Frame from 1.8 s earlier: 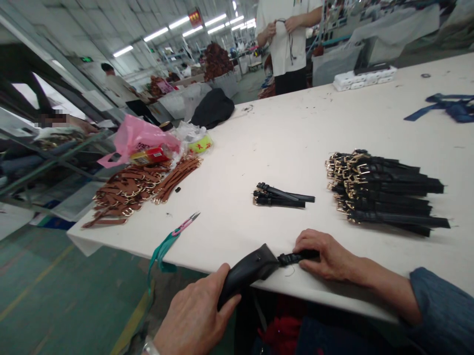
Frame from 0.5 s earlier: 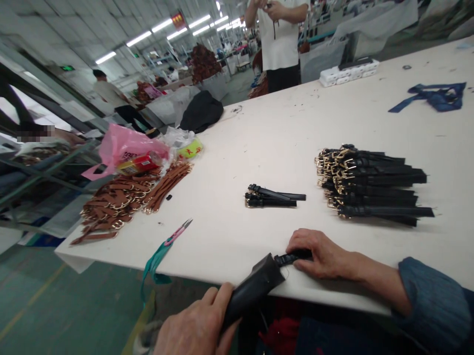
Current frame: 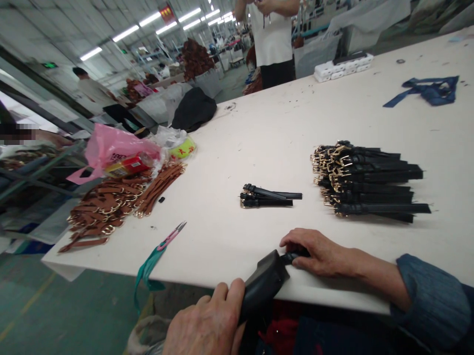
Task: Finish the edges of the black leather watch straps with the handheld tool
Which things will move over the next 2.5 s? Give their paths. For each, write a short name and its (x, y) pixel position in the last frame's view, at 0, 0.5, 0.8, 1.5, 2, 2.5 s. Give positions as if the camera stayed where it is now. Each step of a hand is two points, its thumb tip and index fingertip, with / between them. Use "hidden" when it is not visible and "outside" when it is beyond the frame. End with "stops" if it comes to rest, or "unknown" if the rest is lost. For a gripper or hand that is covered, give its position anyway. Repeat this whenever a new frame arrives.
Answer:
black handheld electric trimmer: (263, 283) (269, 280) (268, 274) (268, 270) (246, 265) (246, 261)
left hand: (233, 316)/(246, 294) (240, 314)/(249, 295) (248, 298)/(249, 283) (244, 298)/(248, 282) (233, 291)/(228, 283) (237, 284)/(228, 279)
right hand: (300, 263)/(286, 250) (302, 261)/(281, 241) (303, 260)/(282, 239) (303, 258)/(282, 238) (304, 261)/(281, 238) (304, 263)/(286, 247)

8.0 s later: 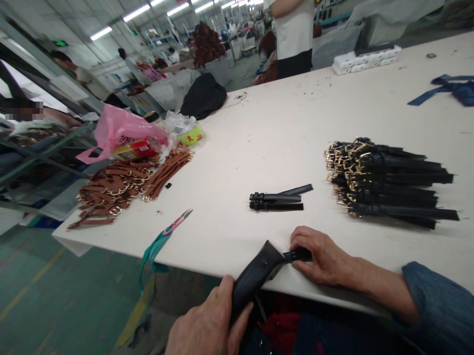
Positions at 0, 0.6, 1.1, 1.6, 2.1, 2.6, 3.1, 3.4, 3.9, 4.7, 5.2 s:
black handheld electric trimmer: hidden (248, 277) (254, 270) (260, 253) (262, 266) (233, 263) (244, 289) (252, 289) (251, 289) (259, 285) (269, 278)
right hand: (301, 262)/(295, 257) (301, 261)/(296, 257) (301, 262)/(295, 256) (301, 261)/(297, 254) (300, 261)/(296, 254) (296, 262)/(291, 259) (297, 265)/(293, 262) (300, 266)/(295, 267) (299, 265)/(295, 264) (301, 263)/(301, 261) (303, 264)/(302, 259)

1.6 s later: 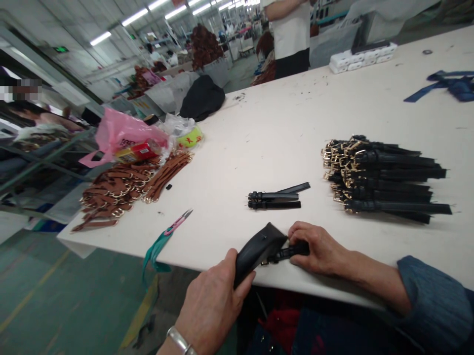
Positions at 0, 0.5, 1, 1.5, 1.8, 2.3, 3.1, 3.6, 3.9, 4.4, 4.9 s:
black handheld electric trimmer: (257, 250) (259, 262) (231, 260) (242, 285) (250, 285) (249, 285) (257, 281) (266, 274) (259, 273) (260, 272) (245, 259)
left hand: (246, 274)/(237, 269) (244, 290)/(239, 278) (222, 285)/(212, 283) (227, 319)/(221, 311) (235, 315)/(233, 305) (229, 318)/(228, 306) (242, 313)/(237, 301) (249, 302)/(242, 288) (246, 294)/(240, 279) (246, 297)/(239, 280) (237, 283)/(226, 276)
right hand: (298, 257)/(294, 251) (297, 257)/(293, 251) (293, 259)/(288, 255) (294, 261)/(290, 259) (297, 262)/(292, 263) (296, 261)/(292, 260) (297, 259)/(298, 257) (300, 260)/(298, 256) (303, 258)/(303, 255) stops

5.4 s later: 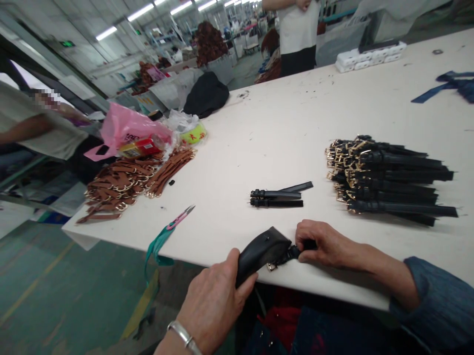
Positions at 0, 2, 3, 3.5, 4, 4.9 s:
black handheld electric trimmer: (261, 252) hidden hidden hidden (245, 268) (243, 268)
black leather strap with gold buckle: (307, 246) (322, 231) hidden hidden hidden hidden
black leather strap with gold buckle: (277, 204) (277, 204) (270, 204) (294, 247) stops
right hand: (302, 258)/(303, 252) (318, 239)/(312, 230) (270, 209)/(266, 205) (303, 251)/(294, 249) (285, 252)/(282, 246) (281, 248)/(283, 251)

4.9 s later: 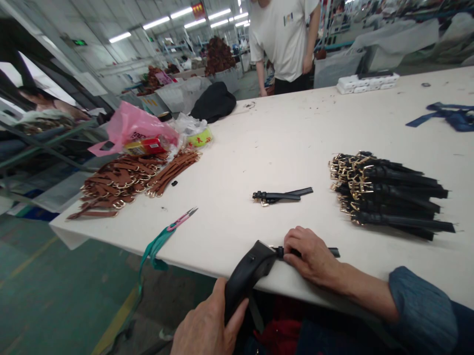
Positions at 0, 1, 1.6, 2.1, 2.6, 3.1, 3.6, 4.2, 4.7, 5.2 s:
black handheld electric trimmer: (248, 274) (251, 264) (251, 263) (249, 265) (254, 254) (251, 261) (244, 256) (256, 263) (267, 262) (268, 253)
left hand: (234, 302)/(230, 292) (239, 288)/(231, 276) (240, 283)/(232, 275) (237, 289)/(229, 279) (245, 274)/(234, 269) (241, 284)/(230, 276) (235, 279)/(224, 275) (245, 283)/(237, 273) (249, 284)/(242, 276) (254, 274)/(247, 266)
right hand: (287, 255)/(289, 259) (283, 241)/(285, 244) (283, 240)/(282, 241) (302, 261)/(296, 252) (295, 258)/(292, 250) (295, 258)/(293, 251) (297, 259)/(293, 252) (300, 259)/(297, 251) stops

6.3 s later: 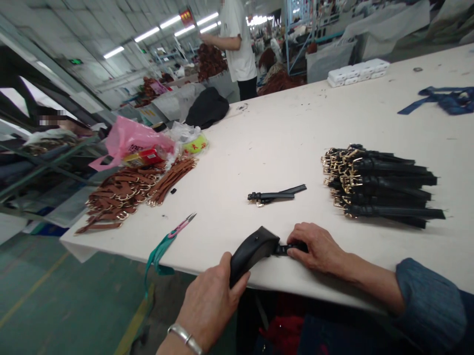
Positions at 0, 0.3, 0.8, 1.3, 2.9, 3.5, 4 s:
black handheld electric trimmer: (253, 251) (236, 254) (253, 273) (250, 270) hidden (274, 267) (267, 263)
black leather strap with gold buckle: (299, 248) (299, 246) (304, 247) (305, 248) (310, 242) stops
left hand: (241, 274)/(231, 272) (228, 275)/(218, 276) (240, 297)/(234, 284) (240, 293)/(232, 285) unknown
right hand: (292, 251)/(290, 248) (297, 249)/(293, 249) (300, 256)/(299, 256) (299, 256)/(298, 255) (305, 245)/(299, 248) stops

